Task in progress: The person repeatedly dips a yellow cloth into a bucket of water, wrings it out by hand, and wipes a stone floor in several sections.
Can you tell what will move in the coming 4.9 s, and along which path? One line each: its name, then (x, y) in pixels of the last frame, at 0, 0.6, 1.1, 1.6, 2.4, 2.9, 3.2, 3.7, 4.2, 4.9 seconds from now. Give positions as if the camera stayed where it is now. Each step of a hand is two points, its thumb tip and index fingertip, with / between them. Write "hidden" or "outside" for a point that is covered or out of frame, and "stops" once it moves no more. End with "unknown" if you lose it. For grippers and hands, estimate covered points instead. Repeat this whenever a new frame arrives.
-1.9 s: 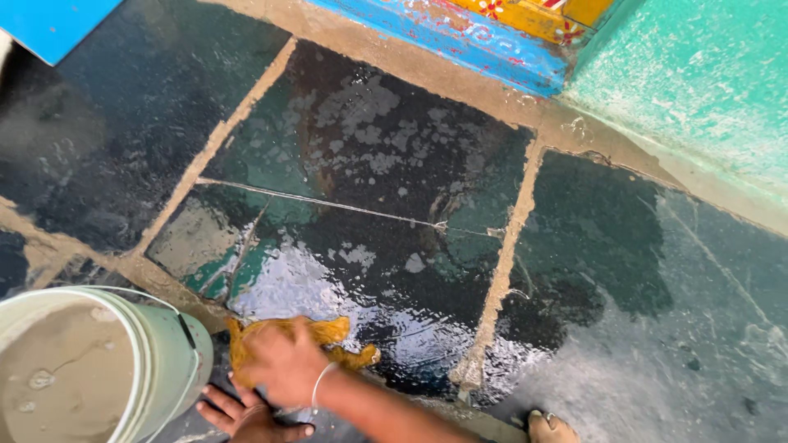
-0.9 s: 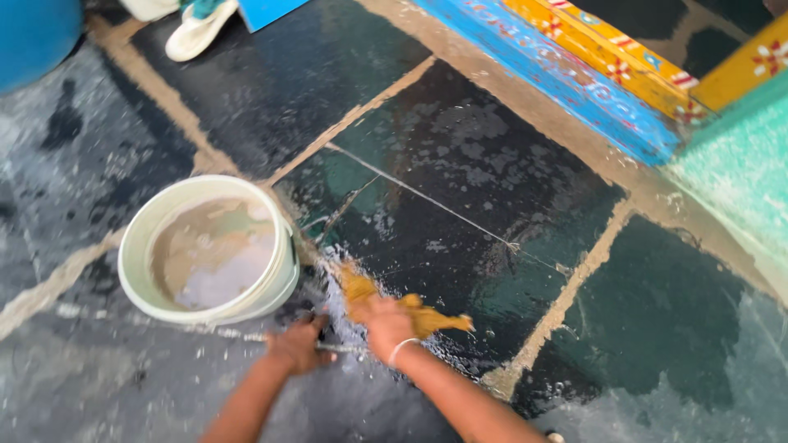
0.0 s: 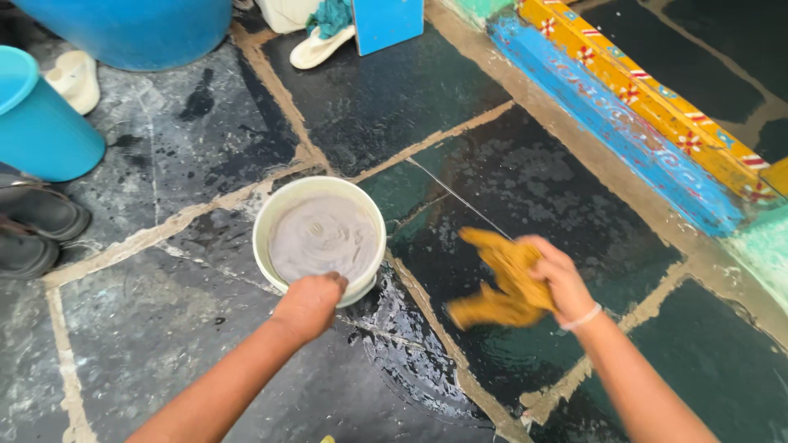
yellow cloth: (505, 283) (319, 258) (363, 277) (319, 276) (316, 254) (329, 277) (350, 256) (315, 251) (316, 268) (322, 276)
pale green-white bucket: (320, 242) (322, 276) (327, 279) (321, 276) (300, 279) stops
left hand: (323, 307)/(334, 294) (345, 349)/(348, 330) (345, 322)/(321, 326) (342, 319)/(313, 321) (307, 247)/(300, 231) (319, 303)/(331, 248) (319, 314)/(320, 301) (328, 210)/(304, 229) (307, 269)/(311, 219) (327, 268)/(321, 250)
right hand: (534, 274)/(517, 249) (345, 265)/(326, 233) (351, 291)/(338, 269) (320, 258)/(319, 248) (365, 255)/(351, 237) (359, 294)/(336, 271) (371, 310)/(370, 303) (335, 282)/(334, 225) (342, 263)/(339, 253) (350, 277)/(342, 259)

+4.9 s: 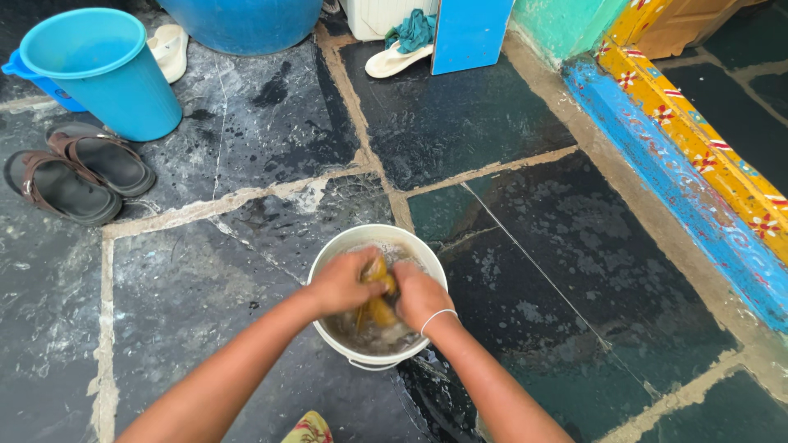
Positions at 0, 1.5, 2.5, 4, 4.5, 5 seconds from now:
yellow cloth: (377, 293) (369, 285) (394, 269) (384, 317) (402, 273) (437, 227)
left hand: (386, 287)/(382, 267) (383, 261)/(385, 260) (428, 245)/(421, 247) (356, 252)/(365, 243) (416, 304)/(426, 226) (414, 301)/(421, 272)
right hand: (402, 298)/(396, 279) (392, 307)/(388, 270) (371, 338)/(364, 303) (401, 325)/(378, 302) (407, 279)/(395, 257) (481, 191)/(488, 152)

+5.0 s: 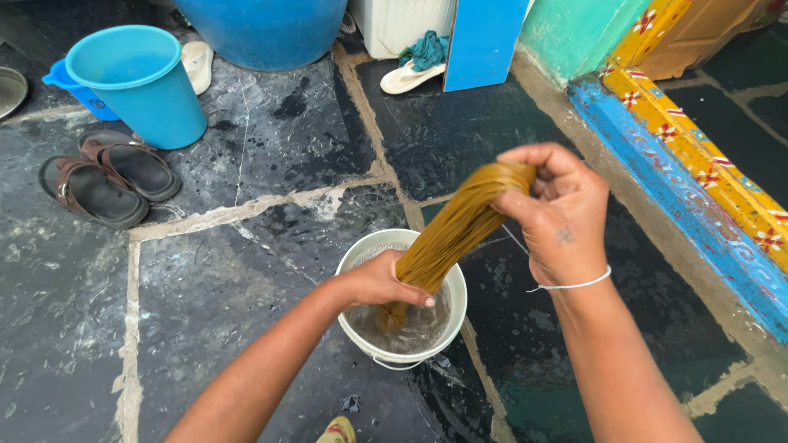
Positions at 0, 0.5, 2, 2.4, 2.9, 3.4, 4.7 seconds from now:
yellow cloth: (453, 234) (405, 276) (393, 256) (405, 278) (408, 279) (407, 285) (410, 305)
left hand: (429, 306)/(435, 278) (416, 296)/(426, 236) (357, 238)/(356, 215) (390, 257)/(400, 242) (419, 296)/(418, 277) (422, 318)/(417, 298) (431, 321)/(427, 313)
right hand: (496, 199)/(504, 163) (451, 301)/(444, 279) (418, 291)/(413, 261) (440, 264)/(420, 236) (413, 243)/(417, 240) (403, 261)/(421, 261) (388, 241)/(389, 250)

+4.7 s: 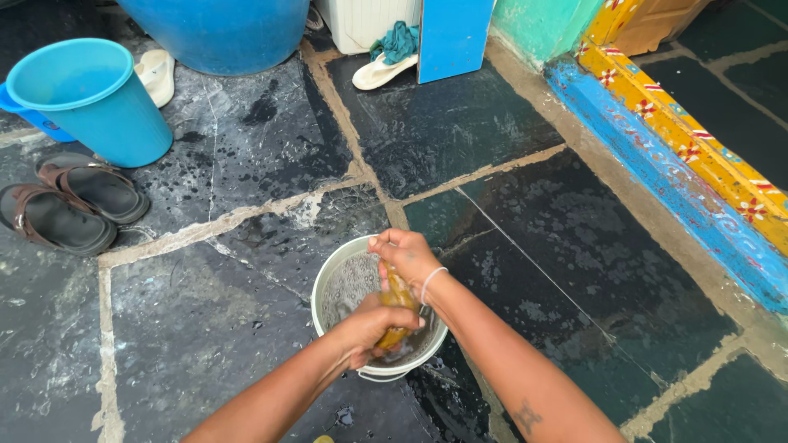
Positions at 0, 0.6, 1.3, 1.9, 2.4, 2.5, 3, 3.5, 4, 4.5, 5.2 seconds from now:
yellow cloth: (396, 305) (388, 286) (412, 310) (446, 261) (473, 223) (563, 218) (706, 294) (580, 287) (664, 296) (668, 360) (661, 335)
left hand: (418, 320)/(414, 312) (414, 297)/(399, 288) (437, 334)/(429, 312) (407, 288)/(407, 289) (481, 253)/(442, 222) (567, 257)/(535, 219) (745, 317)/(703, 275) (572, 259)/(554, 259) (629, 328)/(608, 327) (735, 312)/(740, 324) (652, 287)/(624, 235)
right hand: (368, 241)/(371, 250) (373, 228)/(378, 241) (368, 237)/(368, 243) (359, 232)/(365, 236) (469, 239)/(482, 218) (543, 239)/(542, 212) (742, 297)/(673, 239) (636, 343)/(646, 339) (677, 362)/(690, 359) (665, 405)/(642, 372) (707, 325)/(690, 333)

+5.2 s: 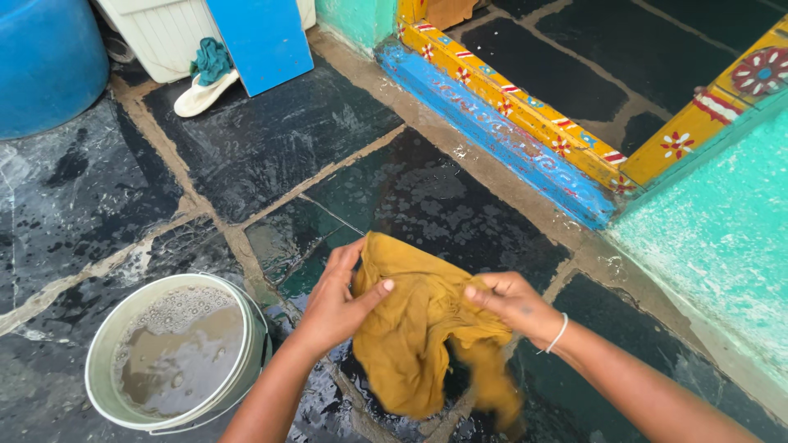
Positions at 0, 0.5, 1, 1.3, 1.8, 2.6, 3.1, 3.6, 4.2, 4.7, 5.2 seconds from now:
yellow cloth: (421, 322) (460, 308) (478, 281) (507, 281) (472, 272) (474, 278) (466, 269) (582, 230) (527, 285) (556, 261) (449, 184)
left hand: (387, 287)/(368, 241) (438, 300)/(440, 320) (260, 236)/(276, 250) (420, 301)/(411, 290) (387, 265)/(393, 246) (312, 237)/(315, 235) (430, 263)/(432, 256) (366, 286)/(364, 271) (351, 245)/(334, 227) (353, 247)/(328, 231) (356, 253)/(330, 235)
right hand: (465, 297)/(461, 307) (458, 292)/(450, 294) (602, 240)/(592, 237) (521, 247)/(519, 244) (576, 220)/(593, 220) (648, 240)/(643, 235) (507, 281)/(507, 250) (624, 216)/(637, 206) (524, 259)/(557, 263) (570, 231)/(603, 246) (439, 158)/(466, 155)

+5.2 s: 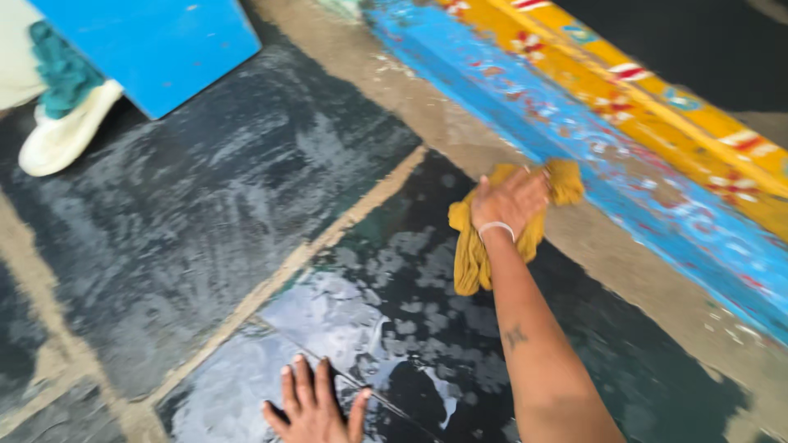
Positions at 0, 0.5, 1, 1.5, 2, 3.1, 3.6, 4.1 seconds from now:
yellow cloth: (505, 221) (429, 208) (326, 364) (478, 206) (412, 232) (681, 392) (357, 279) outside
left hand: (367, 391)/(320, 360) (375, 389)/(330, 357) (358, 397)/(330, 355) (354, 386)/(331, 354) (346, 390)/(323, 360) outside outside outside
right hand: (488, 179)/(533, 171) (395, 196)/(388, 166) (310, 331)/(291, 324) (455, 209)/(468, 177) (420, 229)/(405, 200) (654, 387)/(681, 356) (334, 298)/(342, 265) outside

